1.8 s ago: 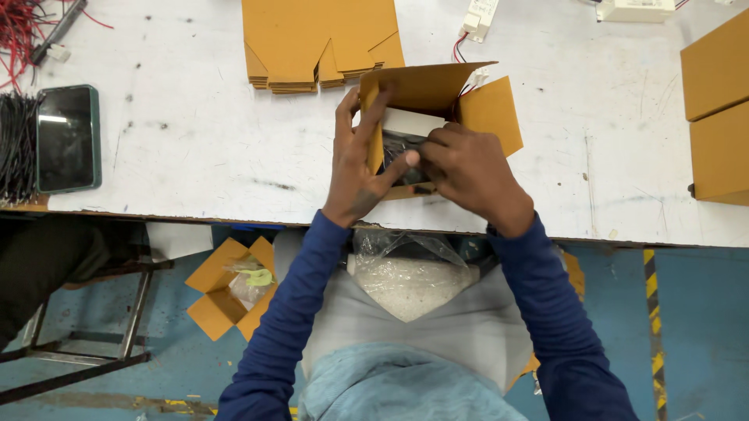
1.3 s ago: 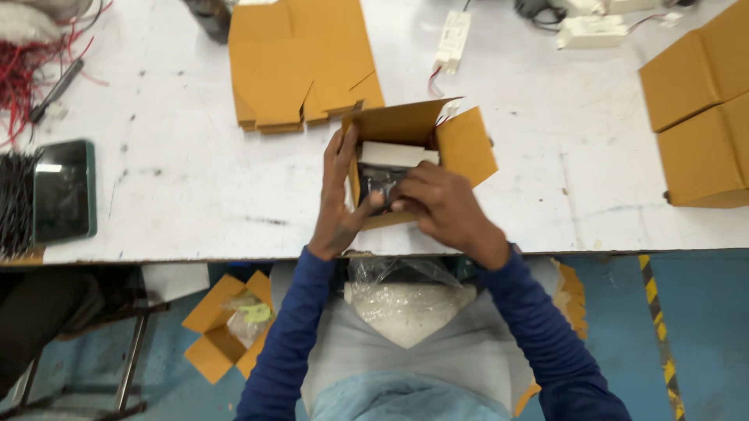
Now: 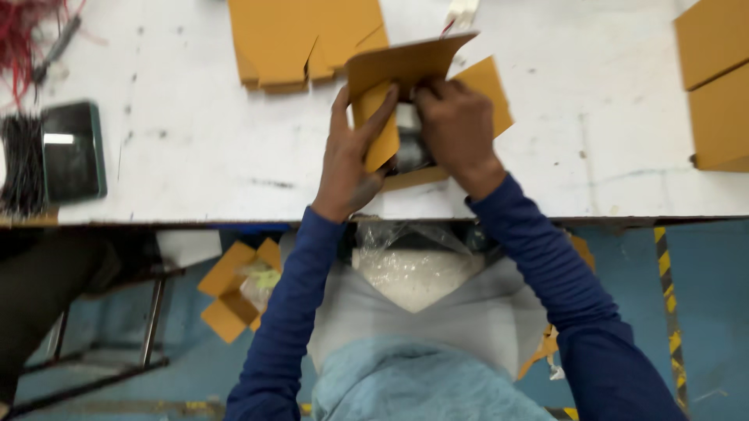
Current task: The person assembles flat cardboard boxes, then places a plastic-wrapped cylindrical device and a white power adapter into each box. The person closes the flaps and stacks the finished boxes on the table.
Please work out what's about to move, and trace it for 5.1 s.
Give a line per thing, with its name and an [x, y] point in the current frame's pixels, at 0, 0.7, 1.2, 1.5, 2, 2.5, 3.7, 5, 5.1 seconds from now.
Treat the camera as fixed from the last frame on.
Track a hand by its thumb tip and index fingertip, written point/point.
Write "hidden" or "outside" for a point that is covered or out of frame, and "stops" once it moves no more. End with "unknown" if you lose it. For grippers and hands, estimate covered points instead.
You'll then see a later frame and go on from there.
brown cardboard box: [415, 117] [411, 117] [405, 127] [420, 135] [414, 132] [406, 125] hidden outside outside
white power adapter: [407, 116] [425, 118] hidden hidden hidden hidden hidden hidden hidden
left hand: [389, 160]/[393, 91] [411, 129]/[332, 52] [383, 107]/[380, 95] [415, 177]/[411, 121] [412, 192]/[418, 148] [417, 189]/[409, 173] [342, 141]/[341, 136] [344, 144]/[340, 140] [347, 146]/[343, 141]
right hand: [426, 110]/[421, 102] [465, 131]/[482, 101] [442, 152]/[437, 128] [456, 153]/[447, 142] [446, 160]/[472, 118] [428, 180]/[445, 150] unknown

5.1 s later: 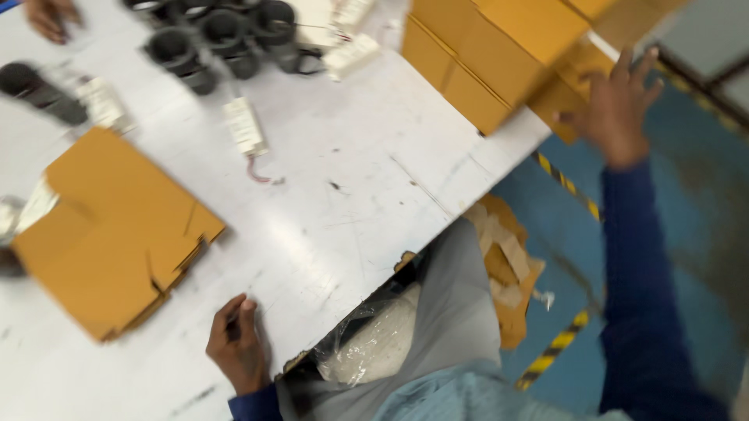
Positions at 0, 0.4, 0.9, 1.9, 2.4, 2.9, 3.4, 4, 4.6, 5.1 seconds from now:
brown cardboard box: [115, 232] [115, 232] [124, 219] [262, 376] [337, 323] [345, 345] [359, 362] [373, 358] [386, 377] [371, 364]
left hand: [246, 303]/[241, 300] [244, 306]/[222, 302] [178, 268]/[138, 297] [126, 410]/outside [265, 311]/[185, 291] [286, 371]/[265, 307] [333, 372]/[288, 342] [350, 353]/[304, 322] [373, 370]/[352, 353] [395, 400]/[348, 321]
right hand: [553, 115]/[576, 81] [305, 259]/[298, 259] [307, 279]/[300, 280] [306, 289]/[296, 270] [420, 340]/[366, 273] [377, 315]/[359, 218] [383, 324]/[360, 270] [382, 326]/[365, 274] [389, 359]/[383, 330] [371, 304]/[358, 286]

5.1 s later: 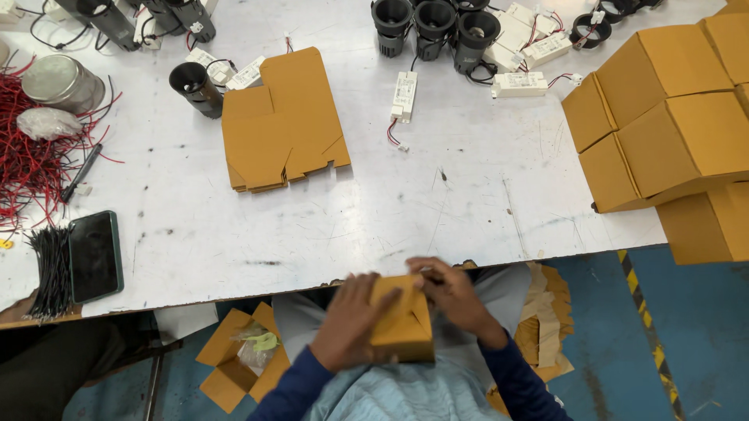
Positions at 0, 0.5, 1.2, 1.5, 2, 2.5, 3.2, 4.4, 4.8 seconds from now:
brown cardboard box: [398, 318] [387, 184] [376, 207] [399, 207] [376, 202] stops
black cylindrical device: [474, 40] [474, 40] hidden hidden hidden [474, 53] [446, 196] stops
left hand: [394, 360]/[394, 280] [340, 221]/[320, 203] [415, 260]/[326, 220] [400, 263]/[338, 195] [388, 271]/[318, 206] [368, 252]/[312, 205] [312, 222]/[308, 198] [309, 230]/[310, 226] [318, 227]/[316, 225]
right hand: [418, 280]/[415, 261] [431, 252]/[424, 226] [398, 246]/[388, 242] [385, 221]/[381, 213] [434, 141]/[428, 136] [454, 68]/[473, 48] [452, 229]/[499, 200] [368, 291]/[367, 282] [364, 291]/[370, 282]

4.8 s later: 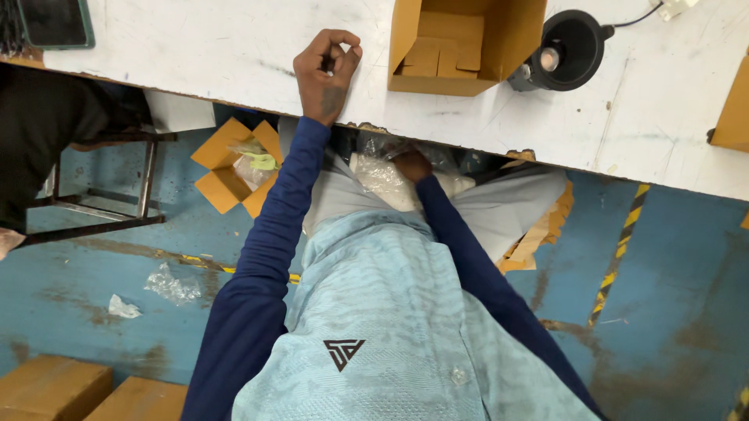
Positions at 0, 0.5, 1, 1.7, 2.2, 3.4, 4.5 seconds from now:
black cylindrical device: [563, 53] [563, 53] [563, 53] [563, 53] [563, 53] [563, 53] [529, 106]
clear plastic bag: [392, 152] [410, 172] [487, 168] [488, 160] [469, 188] [536, 94] [517, 87]
left hand: [359, 43]/[357, 38] [364, 70]/[364, 68] [462, 171]/[458, 162] [451, 155]/[457, 122] [467, 152]/[471, 150] [521, 46]/[511, 51] [475, 77]/[470, 65]
right hand: [382, 144]/[391, 136] [429, 185]/[437, 183] [538, 165]/[529, 166] [535, 163]/[543, 160] [549, 230]/[563, 182] [577, 37]/[575, 39] [558, 103]/[558, 75]

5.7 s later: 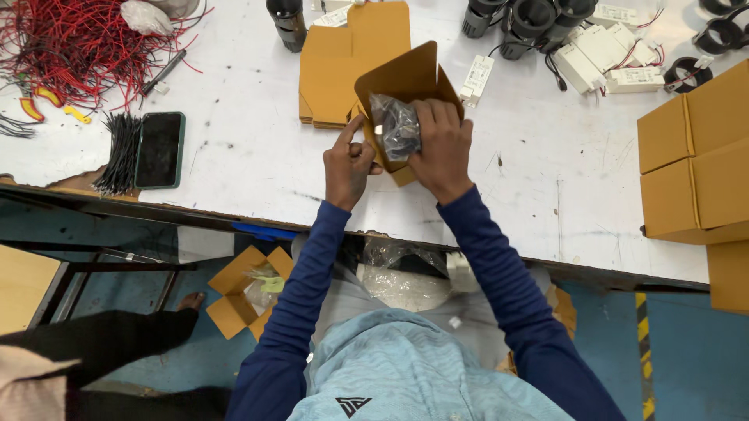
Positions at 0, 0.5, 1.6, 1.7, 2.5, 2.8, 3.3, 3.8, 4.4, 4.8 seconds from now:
brown cardboard box: [407, 115] [439, 133] [432, 136] [432, 138] [425, 150] [422, 148] [413, 153] [422, 159] [429, 161] [422, 155]
black cylindrical device: [398, 129] [421, 145] [441, 158] [440, 158] [425, 167] [420, 171] [426, 174] [433, 177] stops
white power adapter: [461, 272] [439, 257] [546, 221] [549, 223] [436, 146] [407, 144] [428, 155] [423, 152] [438, 153] [413, 147]
clear plastic bag: [394, 124] [421, 143] [442, 159] [441, 159] hidden hidden hidden [430, 179] stops
left hand: [368, 145]/[362, 116] [384, 151]/[385, 131] [435, 187]/[430, 154] [423, 188]/[424, 149] [411, 202]/[406, 186] [409, 203]/[410, 181] [404, 198]/[401, 189] [406, 170]/[413, 156] [412, 153]/[414, 140] [386, 151]/[393, 144]
right hand: [413, 149]/[413, 112] [444, 179]/[442, 165] [538, 241]/[563, 203] [533, 265]/[565, 196] [408, 160]/[407, 140] [406, 154]/[400, 132] [396, 172]/[392, 143] [425, 175]/[421, 168] [473, 179]/[479, 166] [414, 162]/[412, 131]

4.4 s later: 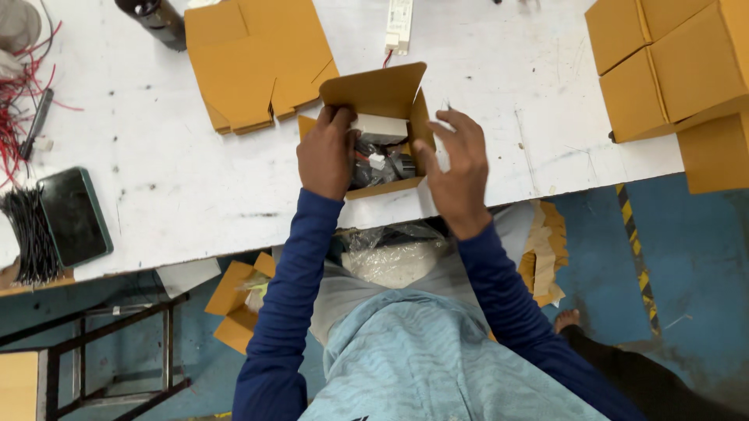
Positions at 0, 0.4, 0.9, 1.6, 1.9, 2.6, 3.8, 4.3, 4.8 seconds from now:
brown cardboard box: [374, 134] [366, 128] [363, 134] [371, 134] [380, 133] [382, 143] [407, 142] [413, 146] [417, 140]
black cylindrical device: [380, 167] [380, 167] [380, 167] [372, 155] [370, 163] [384, 210] stops
white power adapter: [379, 129] [351, 130] [361, 123] [364, 120] [367, 123] [370, 145] [379, 153] [387, 158] [405, 165]
clear plastic bag: [378, 167] [378, 167] [378, 167] [372, 155] [370, 163] [384, 207] stops
left hand: [354, 132]/[351, 117] [326, 137]/[331, 126] [362, 162]/[333, 121] [378, 171]/[359, 148] [375, 174]/[363, 147] [368, 192]/[356, 189] [383, 179]/[372, 170] [389, 182]/[376, 181] [384, 156]/[369, 152]
right hand: [426, 144]/[427, 129] [359, 139]/[345, 107] [360, 147]/[354, 119] [374, 138]/[359, 114] [367, 139]/[360, 119] [367, 158]/[360, 140] [380, 154]/[375, 131] [407, 154]/[388, 126] [419, 162]/[407, 127]

